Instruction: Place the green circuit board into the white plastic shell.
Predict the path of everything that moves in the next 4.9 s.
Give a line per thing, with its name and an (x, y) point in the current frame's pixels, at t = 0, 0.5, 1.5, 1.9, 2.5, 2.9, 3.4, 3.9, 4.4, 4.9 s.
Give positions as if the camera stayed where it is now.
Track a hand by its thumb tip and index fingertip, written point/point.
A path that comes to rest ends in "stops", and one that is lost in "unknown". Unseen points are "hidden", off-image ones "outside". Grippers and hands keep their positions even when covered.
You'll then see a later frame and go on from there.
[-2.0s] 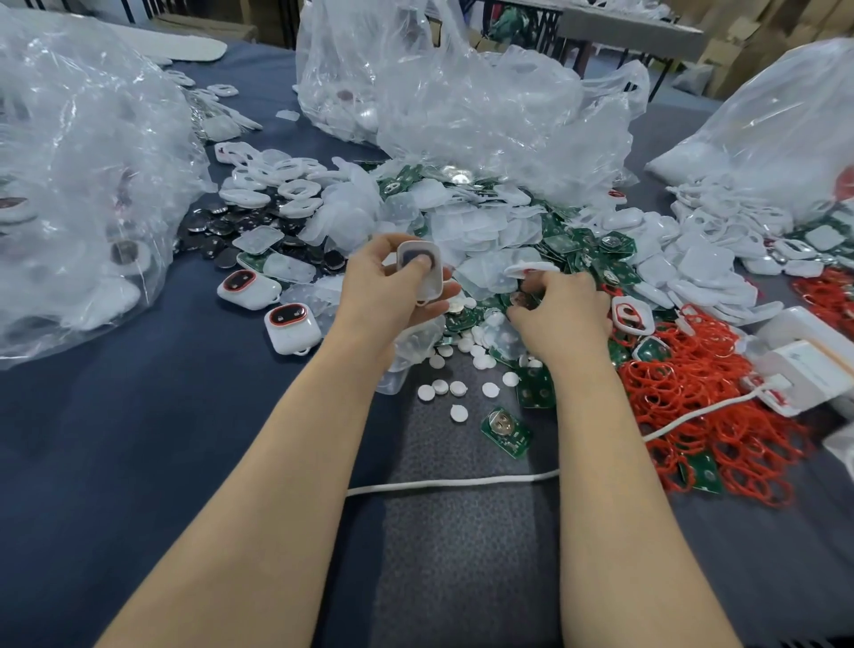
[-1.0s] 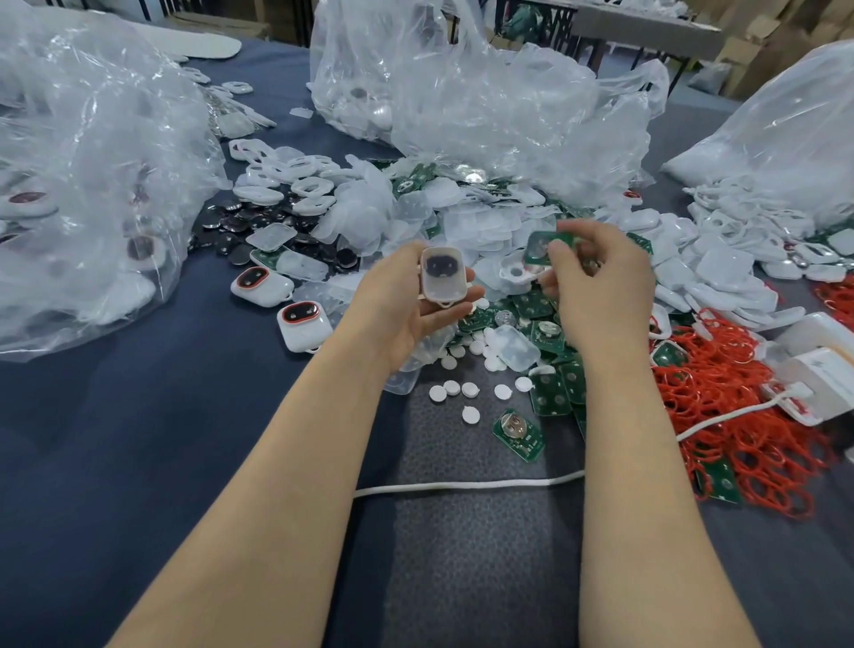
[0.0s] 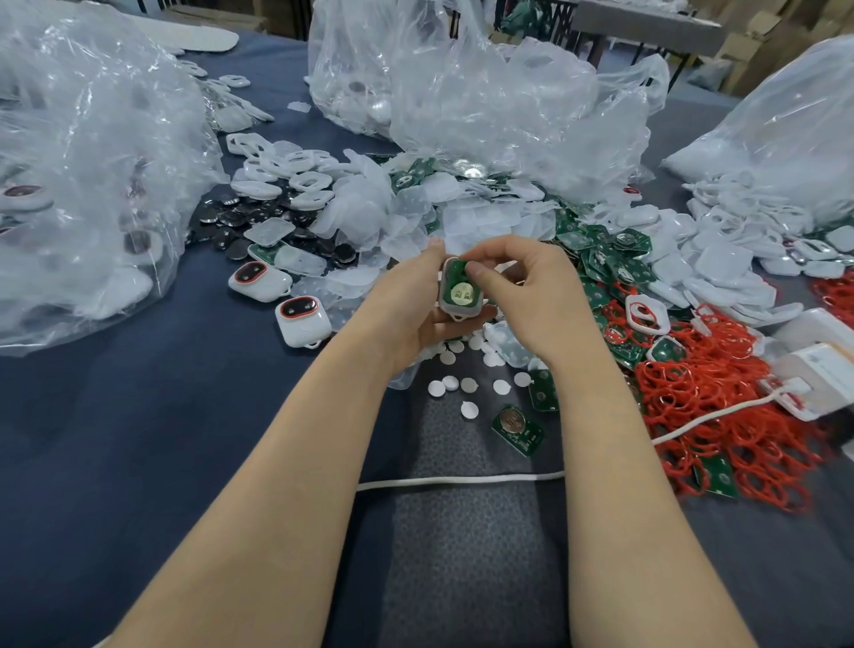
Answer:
white plastic shell with black and red face: (460, 290) (461, 286) (470, 271) (471, 274) (465, 275) (445, 268) (441, 264) (463, 269) (496, 251) (612, 256)
green circuit board with coin battery: (462, 286) (459, 285) (468, 267) (471, 271) (465, 271) (447, 267) (441, 256) (462, 263) (495, 247) (611, 254)
left hand: (440, 240)/(474, 268) (455, 250)/(464, 266) (474, 271)/(474, 254) (462, 262)/(475, 257) (454, 267)/(465, 258) (430, 240)/(454, 249) (444, 256)/(448, 245) (467, 265)/(467, 248) (492, 247)/(497, 231) (611, 250)/(617, 237)
right hand: (466, 264)/(458, 258) (465, 262)/(469, 249) (478, 247)/(476, 246) (478, 246)/(473, 248) (476, 244)/(475, 240) (451, 272)/(452, 252) (449, 271)/(447, 253) (472, 251)/(466, 254) (572, 240)/(565, 232) (655, 295)/(674, 289)

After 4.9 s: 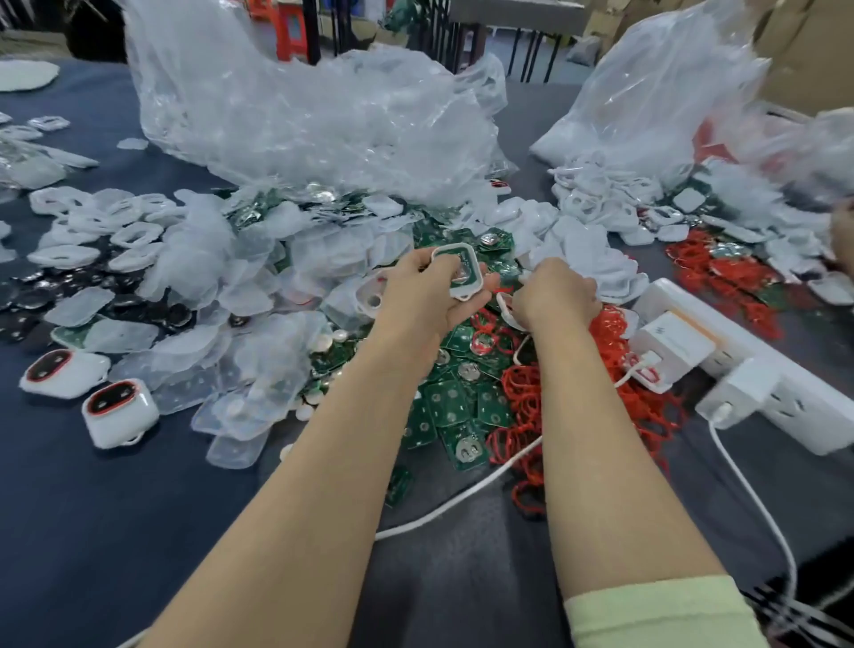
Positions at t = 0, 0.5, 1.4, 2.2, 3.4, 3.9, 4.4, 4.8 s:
white plastic shell with black and red face: (458, 270) (375, 269) (268, 300) (273, 299) (278, 293) (285, 287) (286, 290) (306, 324)
green circuit board with coin battery: (456, 267) (373, 265) (265, 296) hidden hidden hidden hidden hidden
white plastic back cover: hidden (421, 234) (315, 287) (274, 294) (283, 287) (285, 281) hidden hidden
left hand: (456, 263)/(457, 251) (373, 263)/(374, 249) (268, 300)/(259, 276) (248, 288)/(259, 274) (289, 293)/(280, 263) (250, 270)/(282, 284) (266, 290)/(262, 276) (281, 296)/(279, 305)
right hand: (523, 290)/(541, 280) (395, 248)/(423, 209) (335, 287)/(330, 279) (294, 293)/(300, 300) (304, 306)/(292, 267) (299, 291)/(281, 267) (304, 281)/(306, 278) (288, 314)/(288, 307)

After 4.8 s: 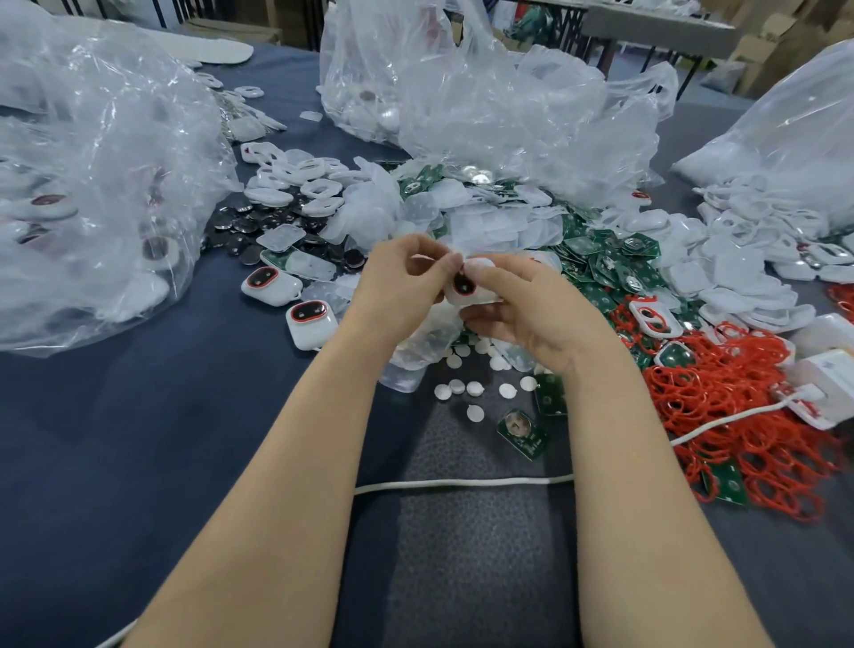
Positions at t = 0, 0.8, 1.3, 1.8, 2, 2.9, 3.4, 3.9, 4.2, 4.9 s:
white plastic shell with black and red face: (471, 283) (465, 270) (465, 264) (450, 252) (462, 251) (450, 262) stops
white plastic back cover: hidden hidden hidden (450, 247) (463, 248) (454, 259) (455, 265) (450, 267) (464, 261) (490, 263)
left hand: (456, 254)/(454, 262) (441, 252)/(455, 247) (457, 245)/(459, 242) (426, 220)/(442, 251) (442, 251)/(448, 247) (437, 252)/(445, 260) (437, 251)/(455, 257) (442, 249)/(454, 255) (443, 251)/(462, 257) (451, 270)/(449, 259)
right hand: (461, 271)/(456, 266) (470, 259)/(470, 261) (469, 259)/(470, 254) (465, 260)/(460, 238) (490, 253)/(472, 229) (449, 277)/(452, 221) (447, 277)/(453, 230) (429, 283)/(450, 233) (434, 273)/(472, 243) (501, 242)/(506, 229)

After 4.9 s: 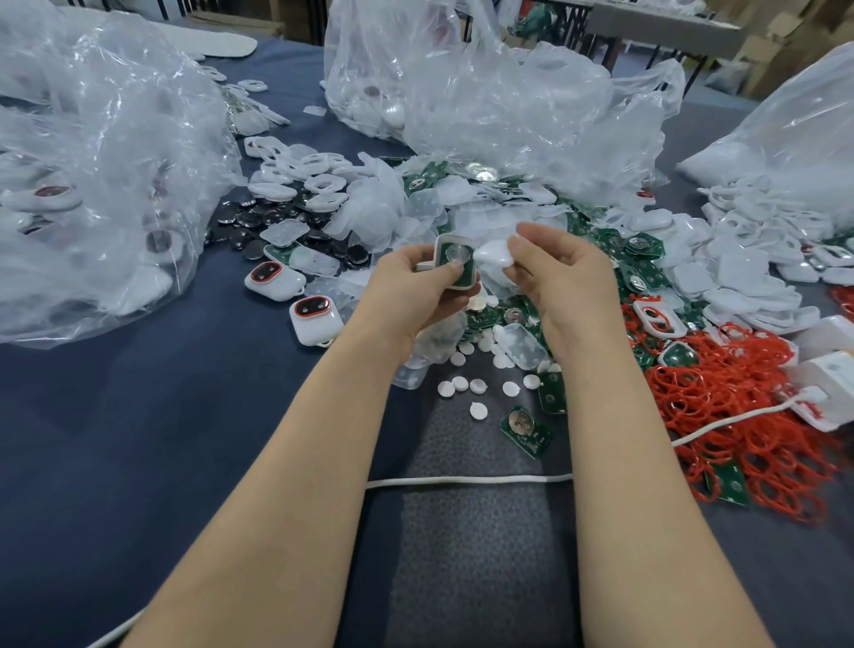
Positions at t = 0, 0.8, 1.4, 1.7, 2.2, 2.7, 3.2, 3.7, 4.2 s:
white plastic back cover: (496, 261) (503, 287) (491, 332) stops
left hand: (456, 267)/(454, 256) (464, 258)/(467, 264) (461, 262)/(452, 262) (458, 264)/(456, 246) (458, 253)/(469, 232) (444, 249)/(470, 245) (445, 250)/(473, 247) (445, 248)/(471, 245) (441, 254)/(466, 247)
right hand: (506, 239)/(512, 227) (514, 275)/(501, 246) (469, 275)/(480, 261) (461, 277)/(468, 277) (469, 260)/(481, 261) (456, 269)/(463, 246) (460, 263)/(465, 249) (461, 264)/(465, 251) (457, 270)/(462, 252)

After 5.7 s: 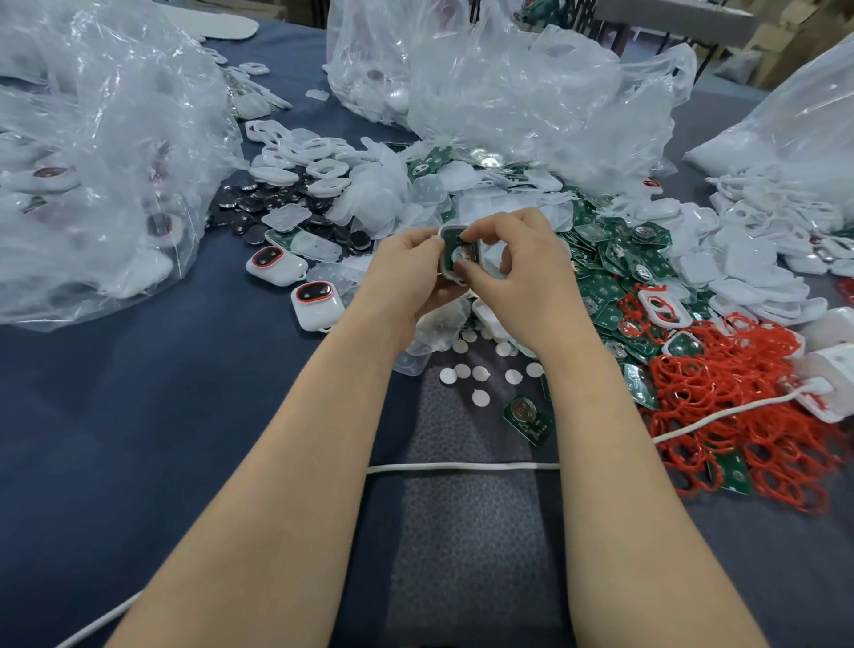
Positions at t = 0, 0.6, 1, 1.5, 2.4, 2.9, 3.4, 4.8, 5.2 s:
green circuit board with coin battery: (459, 250) (461, 248) (485, 239) (472, 257) (470, 251) (470, 251) (447, 243) (468, 255) (458, 254)
white plastic back cover: (488, 318) (488, 318) (488, 318) (488, 318) (488, 318) (488, 318) (509, 289) (525, 230) (486, 262)
left hand: (442, 247)/(466, 237) (439, 244)/(460, 236) (453, 247)/(475, 242) (453, 247)/(475, 243) (467, 256)/(474, 233) (475, 261)/(474, 235) (449, 242)/(447, 230) (449, 237)/(467, 246) (448, 235)/(470, 248)
right hand: (457, 258)/(459, 234) (461, 253)/(467, 217) (496, 229)/(499, 214) (482, 243)/(478, 232) (477, 240)/(479, 241) (477, 236)/(480, 242) (500, 284)/(501, 289) (519, 230)/(522, 198) (487, 247)/(483, 235)

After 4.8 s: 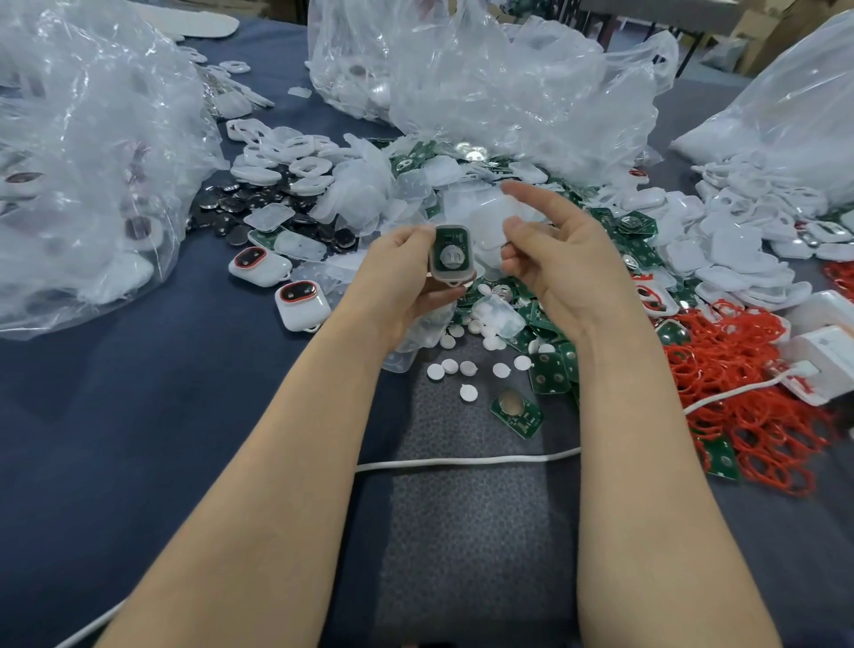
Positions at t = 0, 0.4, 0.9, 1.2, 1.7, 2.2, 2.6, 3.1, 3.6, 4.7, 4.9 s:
white plastic shell with black and red face: (452, 254) (454, 258) (458, 263) (463, 257) (468, 253) (454, 259) (445, 240) (460, 238) (484, 235) (482, 227) (466, 229)
white plastic back cover: (502, 222) (463, 256) (460, 259) (467, 254) (471, 250) (456, 255) (445, 236) (461, 234) (487, 231) (484, 223) (468, 225)
left hand: (432, 232)/(451, 240) (432, 231)/(454, 242) (447, 241)/(463, 245) (469, 262)/(476, 233) (471, 254)/(490, 229) (439, 221)/(458, 234) (433, 211)/(443, 214) (468, 232)/(471, 203) (484, 242)/(478, 180) (482, 249)/(472, 231) (465, 252)/(458, 224)
right hand: (502, 223)/(504, 190) (471, 241)/(466, 229) (469, 234)/(464, 226) (479, 232)/(469, 226) (485, 227)/(490, 237) (463, 226)/(465, 234) (456, 238)/(446, 238) (471, 212)/(448, 217) (498, 215)/(474, 224) (487, 211)/(477, 213) (497, 220)/(475, 218)

